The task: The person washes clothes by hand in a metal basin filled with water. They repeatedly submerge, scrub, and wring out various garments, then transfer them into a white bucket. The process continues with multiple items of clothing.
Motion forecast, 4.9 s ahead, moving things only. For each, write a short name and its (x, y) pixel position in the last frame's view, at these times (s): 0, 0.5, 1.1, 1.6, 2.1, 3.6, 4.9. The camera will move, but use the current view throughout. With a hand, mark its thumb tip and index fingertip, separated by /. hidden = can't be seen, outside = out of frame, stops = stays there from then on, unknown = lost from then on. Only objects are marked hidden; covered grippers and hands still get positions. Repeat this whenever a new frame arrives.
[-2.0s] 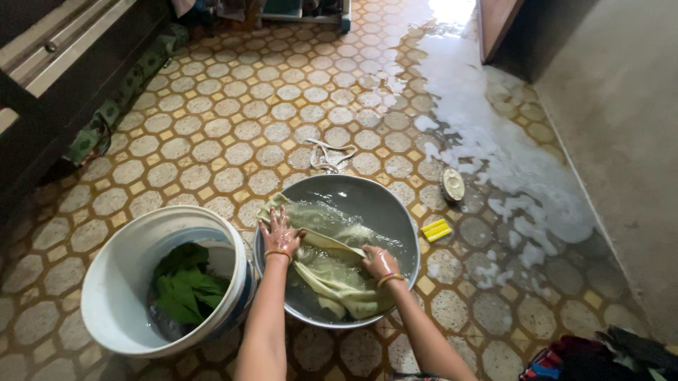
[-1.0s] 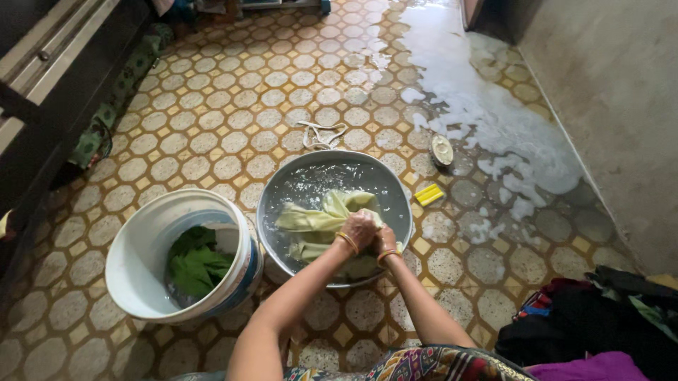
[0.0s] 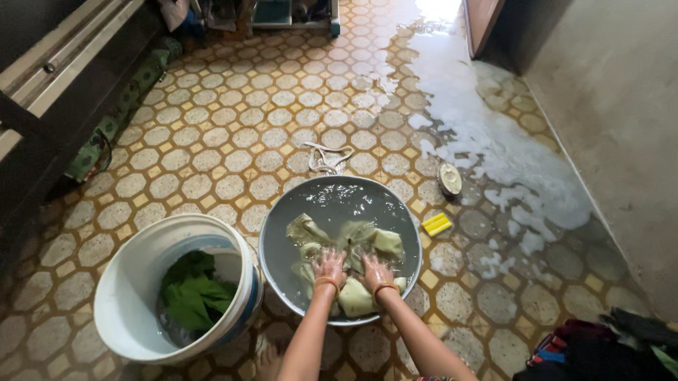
pale green garment: (355, 259) (352, 260) (352, 282) (348, 282) (355, 274) (356, 268) (351, 268)
left hand: (343, 275)/(343, 251) (342, 260)/(335, 247) (314, 245)/(309, 248) (295, 243)/(290, 239) (307, 241)/(312, 239) (331, 241)/(325, 239) (340, 239)/(337, 226)
right hand: (357, 276)/(363, 254) (373, 273)/(367, 256) (409, 252)/(401, 240) (411, 246)/(406, 234) (406, 239)/(400, 240) (400, 228)/(393, 230) (357, 251)/(365, 231)

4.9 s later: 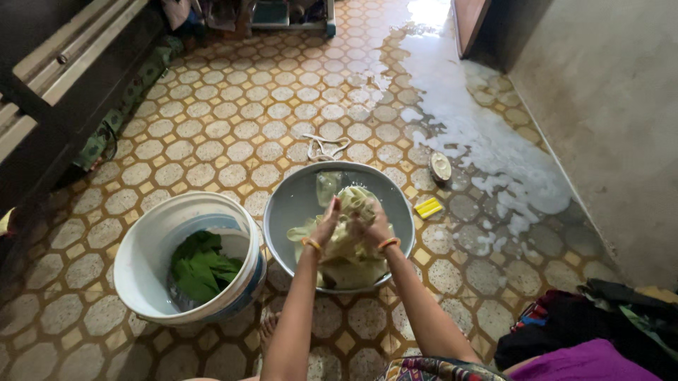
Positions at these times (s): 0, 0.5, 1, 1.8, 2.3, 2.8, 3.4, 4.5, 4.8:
pale green garment: (347, 235) (344, 232) (344, 217) (334, 235) (338, 244) (340, 243) (360, 184) (378, 204) (341, 202)
left hand: (338, 206)/(334, 199) (354, 272)/(346, 242) (346, 262)/(342, 251) (364, 215)/(356, 206) (339, 223)/(332, 219) (326, 216)/(320, 207) (369, 240)/(324, 200) (343, 203)/(333, 186) (336, 177)/(315, 158)
right hand: (353, 219)/(360, 202) (366, 250)/(365, 227) (359, 250)/(361, 233) (356, 256)/(356, 250) (354, 247)/(353, 238) (362, 213)/(364, 202) (381, 97)/(381, 94) (508, 161)/(499, 156) (396, 205)/(376, 215)

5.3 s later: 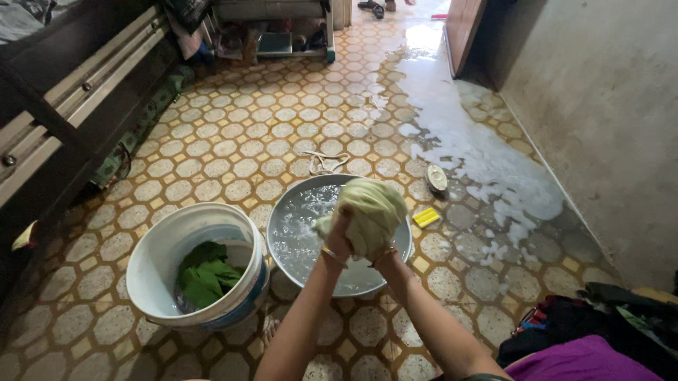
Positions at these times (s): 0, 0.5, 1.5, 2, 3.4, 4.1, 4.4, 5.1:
pale green garment: (368, 214) (328, 220) (346, 211) (333, 229) (342, 218) (330, 222) (305, 214) (198, 281)
left hand: (347, 207)/(358, 188) (296, 203)/(322, 198) (313, 200)/(324, 196) (319, 216)/(340, 215) (360, 218)/(351, 212) (367, 226)/(355, 220) (352, 214)/(342, 209) (258, 268)/(250, 266)
right hand: (377, 210)/(356, 208) (355, 213)/(339, 212) (384, 202)/(372, 199) (346, 228)/(350, 219) (312, 262)/(309, 253) (312, 248)/(304, 236) (297, 248)/(284, 234) (346, 220)/(336, 211)

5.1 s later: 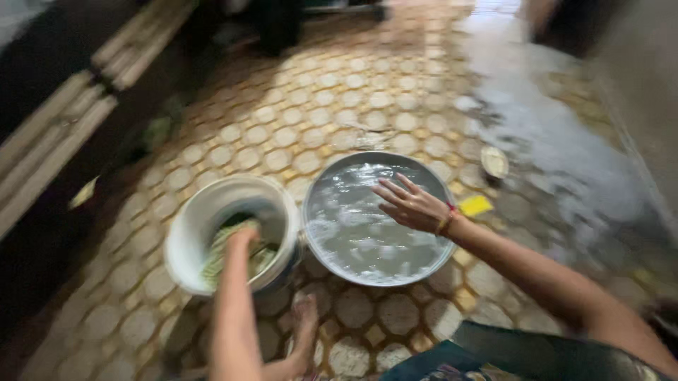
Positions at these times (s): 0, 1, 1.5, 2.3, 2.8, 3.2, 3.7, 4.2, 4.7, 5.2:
small black cloth: hidden outside outside (375, 226) (371, 238) (371, 235) (382, 238) (387, 204) (379, 219) (369, 216)
left hand: (293, 246)/(285, 242) (355, 211)/(353, 194) (382, 215)/(385, 200) (353, 224)/(352, 215) (349, 231)/(350, 230) (363, 238)/(362, 222) (391, 245)/(386, 225) (388, 211)/(378, 199) (371, 201)/(368, 198) (365, 197)/(360, 199)
right hand: (389, 214)/(380, 202) outside outside (404, 218)/(410, 207) (395, 234)/(391, 226) (389, 236)/(391, 222) (385, 222)/(388, 220) (417, 190)/(420, 191) (397, 204)/(380, 206) (396, 200)/(378, 208)

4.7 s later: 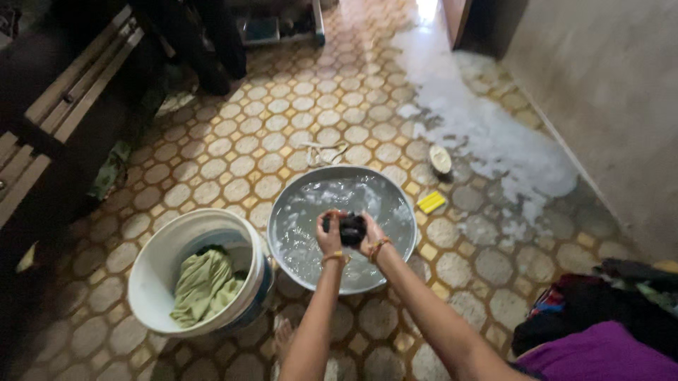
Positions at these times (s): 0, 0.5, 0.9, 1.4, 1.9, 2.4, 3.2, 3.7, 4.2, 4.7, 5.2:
small black cloth: (349, 228) (338, 227) (351, 227) (344, 213) (348, 208) (328, 200) (198, 308) stops
dark grey trousers with yellow lining: (636, 273) (636, 273) (636, 273) (636, 273) (636, 273) (636, 273) (636, 273) (636, 273) (636, 273) outside outside
left hand: (337, 212)/(334, 210) (331, 209)/(327, 212) (340, 211)/(346, 212) (363, 198)/(374, 198) (365, 194)/(369, 195) (354, 185)/(355, 181) (237, 224)/(230, 222) (318, 215)/(309, 197) (382, 195)/(372, 186) (374, 184)/(362, 185) (442, 194)/(438, 195)
right hand: (363, 210)/(348, 215) (360, 207)/(345, 218) (364, 199)/(358, 209) (315, 256)/(330, 251) (321, 235)/(315, 223) (333, 231)/(324, 225) (347, 232)/(333, 219) (407, 195)/(408, 188) outside outside outside

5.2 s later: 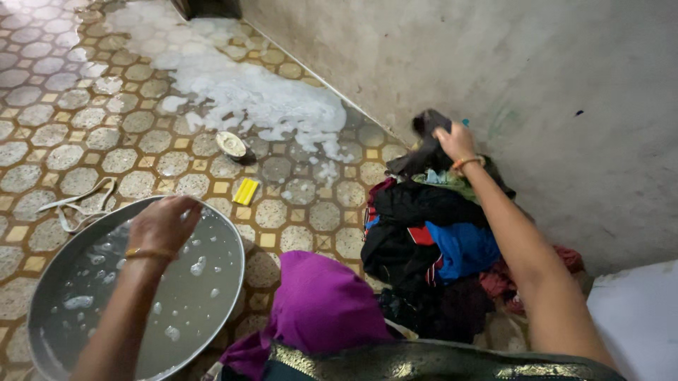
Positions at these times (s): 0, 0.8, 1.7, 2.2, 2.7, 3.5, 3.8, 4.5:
dark grey trousers with yellow lining: (432, 143) (238, 171) (171, 294) (175, 284) (187, 286) (147, 308) (166, 300) (173, 290)
left hand: (197, 207)/(197, 209) (243, 199)/(181, 138) (141, 300)/(74, 306) (180, 290)/(154, 281) (188, 286)/(168, 289) (173, 268)/(157, 250) (140, 297)/(131, 296) (165, 288)/(126, 293)
right hand: (435, 129)/(441, 131) outside (146, 257)/(154, 253) (248, 233)/(263, 226) (246, 237)/(256, 236) (144, 228)/(144, 230) (153, 242)/(163, 228) (223, 245)/(244, 242)

